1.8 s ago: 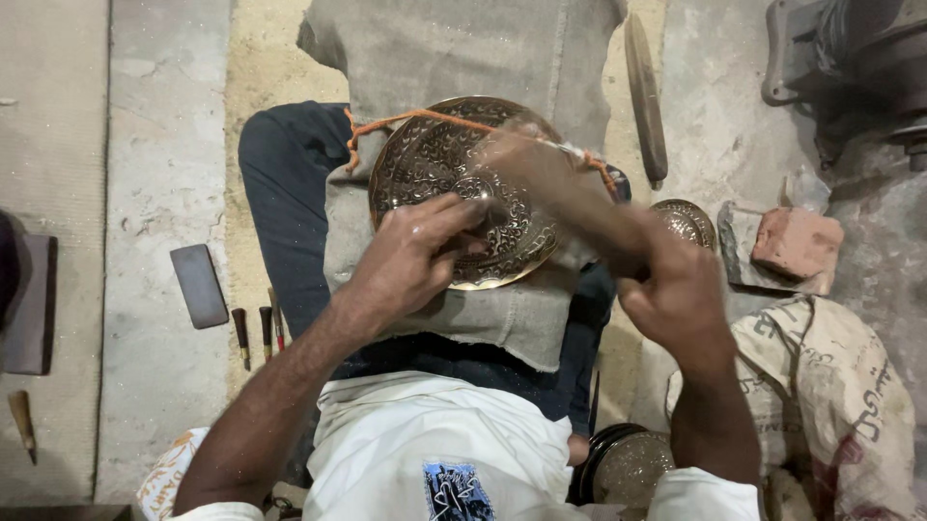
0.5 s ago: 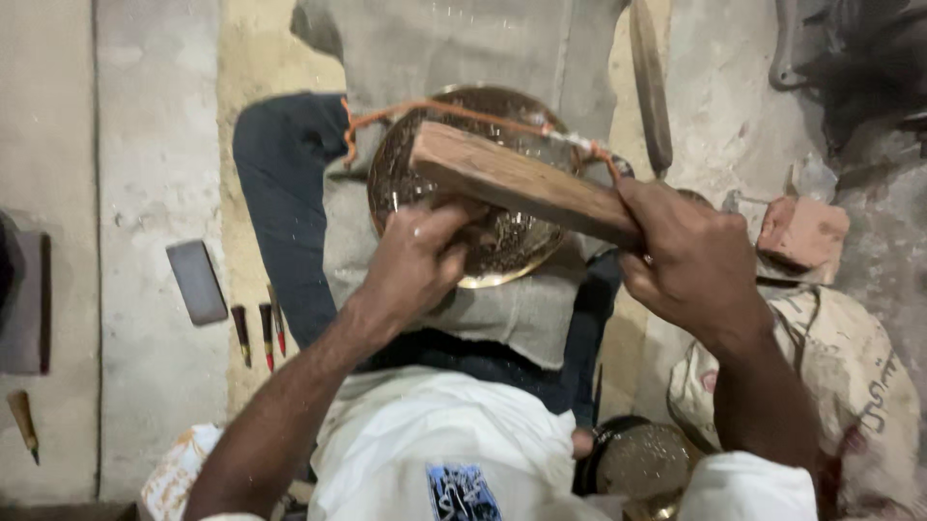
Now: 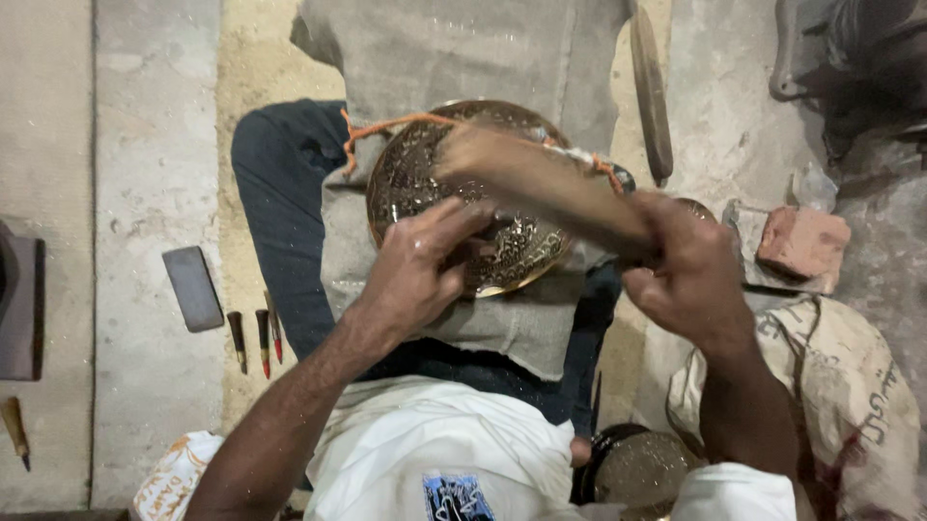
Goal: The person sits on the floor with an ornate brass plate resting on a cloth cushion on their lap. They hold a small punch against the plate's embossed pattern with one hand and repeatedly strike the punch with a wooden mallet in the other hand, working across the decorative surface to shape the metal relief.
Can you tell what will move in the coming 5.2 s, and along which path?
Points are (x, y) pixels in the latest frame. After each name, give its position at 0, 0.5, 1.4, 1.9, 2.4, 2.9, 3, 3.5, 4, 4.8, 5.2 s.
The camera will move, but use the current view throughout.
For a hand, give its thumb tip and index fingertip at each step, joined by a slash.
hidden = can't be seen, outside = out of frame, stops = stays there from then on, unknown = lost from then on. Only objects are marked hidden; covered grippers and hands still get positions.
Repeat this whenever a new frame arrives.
thick wooden mallet stick: (550, 192) (606, 166) (532, 207) (534, 212) (543, 192) (570, 186) (537, 218) (534, 225) (539, 221) (565, 201) (545, 219)
small metal punch: (492, 221) (488, 221) (476, 233) (489, 234) (502, 235) (501, 239) (499, 240) (493, 244) (486, 249) (478, 242) (473, 244)
left hand: (462, 252)/(498, 205) (451, 253)/(485, 208) (442, 268)/(479, 233) (502, 258)/(520, 227) (476, 258)/(506, 225) (480, 264)/(501, 233) (474, 260)/(501, 234) (458, 276)/(493, 237) (457, 272)/(490, 235) (443, 269)/(473, 237) (429, 273)/(467, 241)
right hand: (636, 256)/(625, 194) (611, 253)/(627, 199) (594, 288)/(598, 235) (610, 223)/(614, 182) (629, 250)/(645, 184) (637, 271)/(626, 220) (646, 259)/(620, 216) (637, 264)/(611, 223) (626, 271)/(610, 219) (600, 281)/(591, 234) (598, 289)/(589, 242)

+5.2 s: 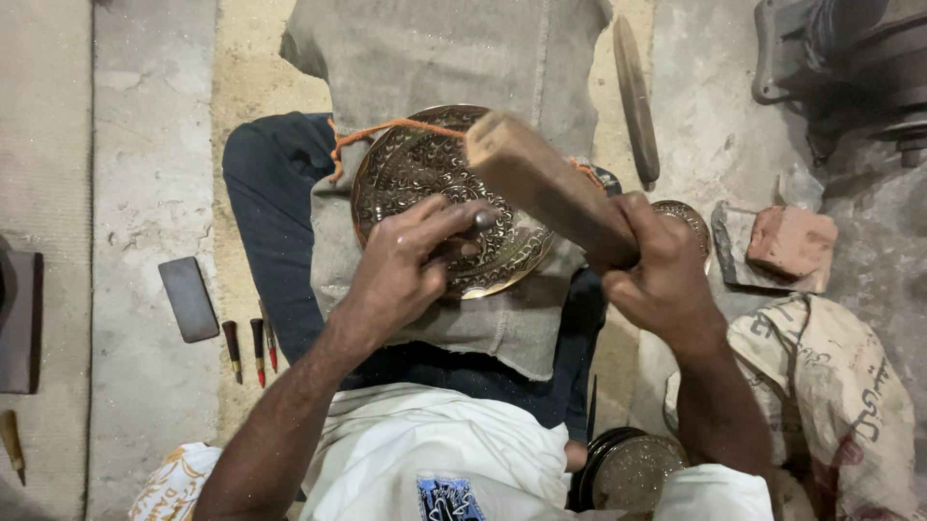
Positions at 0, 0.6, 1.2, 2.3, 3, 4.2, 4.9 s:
thick wooden mallet stick: (555, 191) (552, 192) (563, 159) (687, 163) (663, 221) (547, 192) (593, 153)
small metal punch: (482, 220) (466, 208) (478, 212) (492, 226) (484, 249) (462, 240) (452, 231)
left hand: (438, 251)/(476, 217) (458, 233)/(476, 203) (452, 235)/(481, 197) (441, 251)/(497, 213) (442, 272)/(481, 244) (428, 277)/(468, 223) (433, 260)/(452, 221)
right hand: (612, 261)/(601, 212) (595, 257)/(594, 208) (581, 205)/(607, 170) (619, 249)/(648, 238) (594, 289)/(610, 287) (639, 282)/(634, 207) (612, 249)/(632, 192)

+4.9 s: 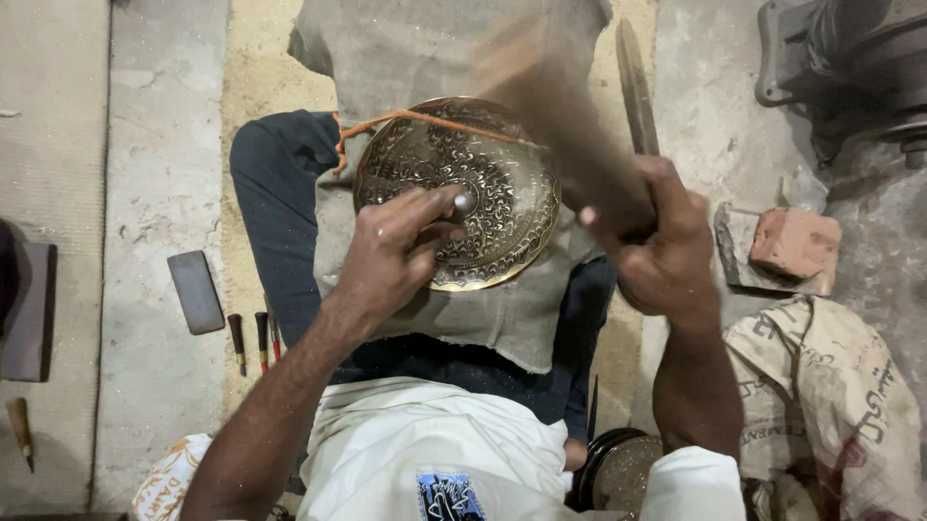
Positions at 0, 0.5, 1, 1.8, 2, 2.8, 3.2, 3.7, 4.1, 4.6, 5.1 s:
thick wooden mallet stick: (577, 137) (597, 128) (491, 197) (524, 140) (502, 183) (482, 185) (602, 143) (535, 154) (491, 198) (467, 194) (872, 368)
small metal punch: (462, 204) (461, 203) (456, 205) (447, 208) (452, 213) (440, 215) (452, 210) (459, 211) (449, 203) (435, 192) (421, 180)
left hand: (445, 229)/(462, 195) (440, 227)/(464, 190) (420, 243)/(451, 200) (434, 238)/(451, 209) (440, 240)/(449, 213) (434, 240)/(439, 218) (434, 241)/(450, 200) (444, 245)/(456, 207) (431, 243)/(448, 217) (406, 229)/(442, 202) (405, 210)/(423, 174)
right hand: (592, 216)/(608, 169) (599, 224)/(620, 186) (601, 263)/(585, 202) (587, 256)/(596, 205) (579, 279)/(578, 223) (555, 294)/(558, 255) (603, 248)/(628, 187) (589, 276)/(607, 216) (568, 304)/(578, 238) (543, 287)/(560, 210) (651, 356)/(658, 298)

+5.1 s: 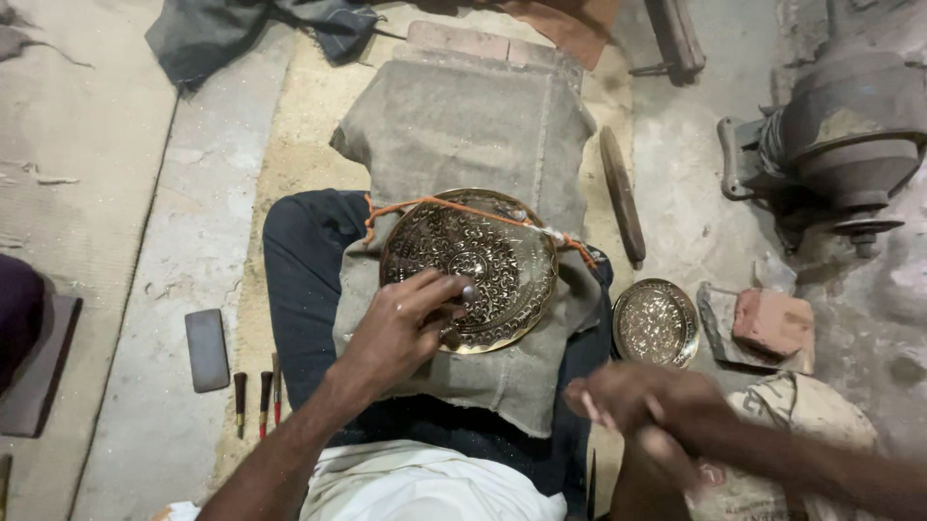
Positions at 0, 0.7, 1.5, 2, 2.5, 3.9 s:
thick wooden mallet stick: (804, 460) (727, 435) (651, 410) (591, 237) (527, 228) (493, 264)
left hand: (452, 314)/(469, 288) (474, 302)/(480, 277) (465, 299)/(471, 277) (460, 306)/(466, 283) (449, 305)/(463, 281) (441, 312)/(461, 285)
right hand: (654, 446)/(657, 402) (736, 500)/(767, 458) (672, 445)/(710, 415) (584, 315)/(610, 276) (564, 291)/(556, 240) (572, 306)/(554, 259)

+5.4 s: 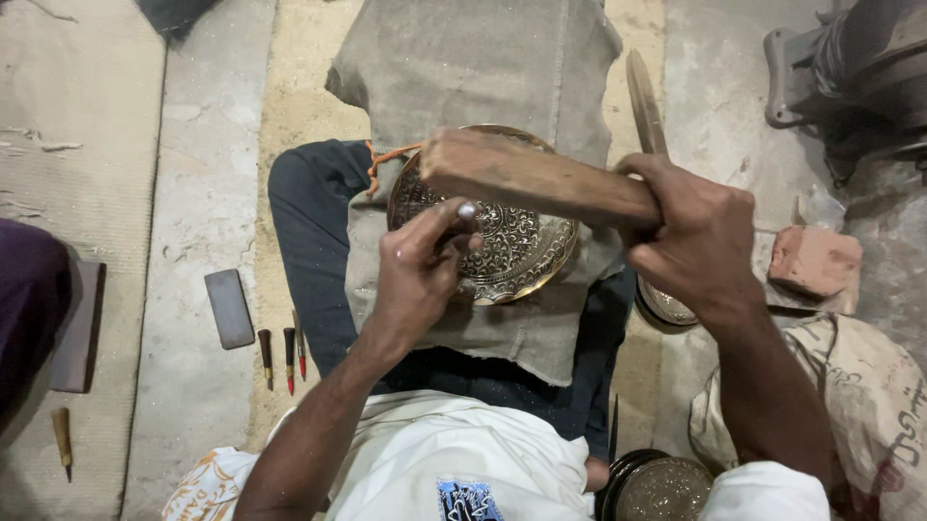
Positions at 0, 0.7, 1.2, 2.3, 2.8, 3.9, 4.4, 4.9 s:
thick wooden mallet stick: (543, 182) (486, 181) (517, 148) (505, 200) (529, 166) (565, 191) (545, 194) (618, 163)
small metal punch: (465, 214) (473, 220) (473, 212) hidden (478, 214) (499, 217) stops
left hand: (457, 235)/(475, 203) (453, 240)/(477, 204) (448, 254)/(476, 206) (455, 244)/(482, 209) (457, 250)/(477, 211) (486, 246)/(502, 211) (477, 242)/(499, 210) (478, 242)/(493, 202)
right hand: (620, 213)/(622, 170) (603, 199)/(584, 166) (601, 215)/(585, 139) (597, 252)/(616, 213) (592, 256)/(604, 209) (642, 260)/(618, 202) (623, 238)/(617, 203) (598, 230)/(624, 213)

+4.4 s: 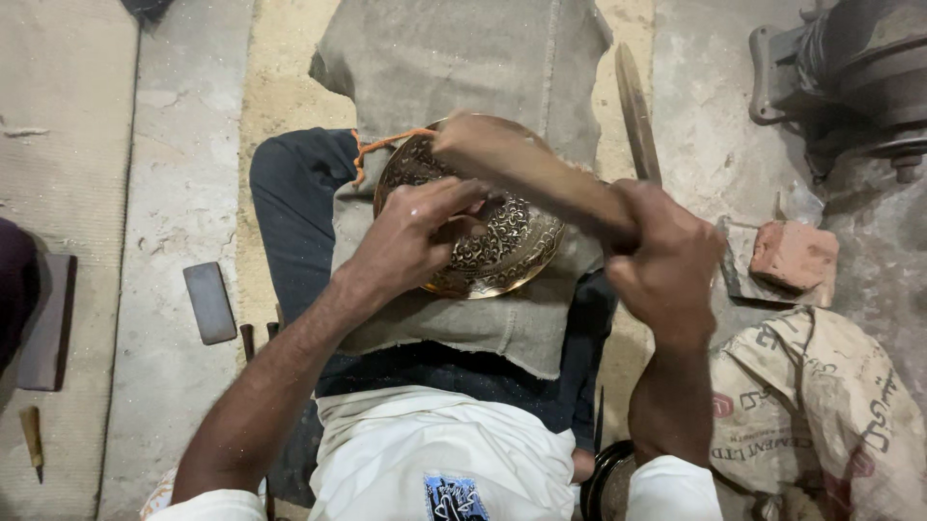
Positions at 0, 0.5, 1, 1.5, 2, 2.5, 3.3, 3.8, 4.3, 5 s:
thick wooden mallet stick: (539, 178) (611, 148) (671, 145) (643, 136) (599, 166) (543, 213) (557, 181) (582, 203) (568, 195) (622, 151)
small metal punch: (490, 195) (494, 196) (497, 200) (494, 202) (488, 200) (490, 203) (457, 212) (470, 233) (470, 221) (472, 220)
left hand: (472, 226)/(494, 193) (473, 225)/(488, 185) (475, 230)/(491, 195) (469, 230)/(489, 196) (466, 232)/(492, 204) (466, 232)/(483, 193) (456, 245)/(464, 201) (464, 266)/(475, 221) (462, 256)/(472, 214) (457, 256)/(464, 222)
right hand: (614, 222)/(609, 187) (590, 214)/(616, 197) (614, 205)/(644, 189) (617, 214)/(644, 200) (606, 248)/(622, 216) (564, 291)/(565, 249) (553, 267)/(589, 221) (609, 284)/(626, 223) (614, 276)/(617, 209) (613, 263)/(621, 207)

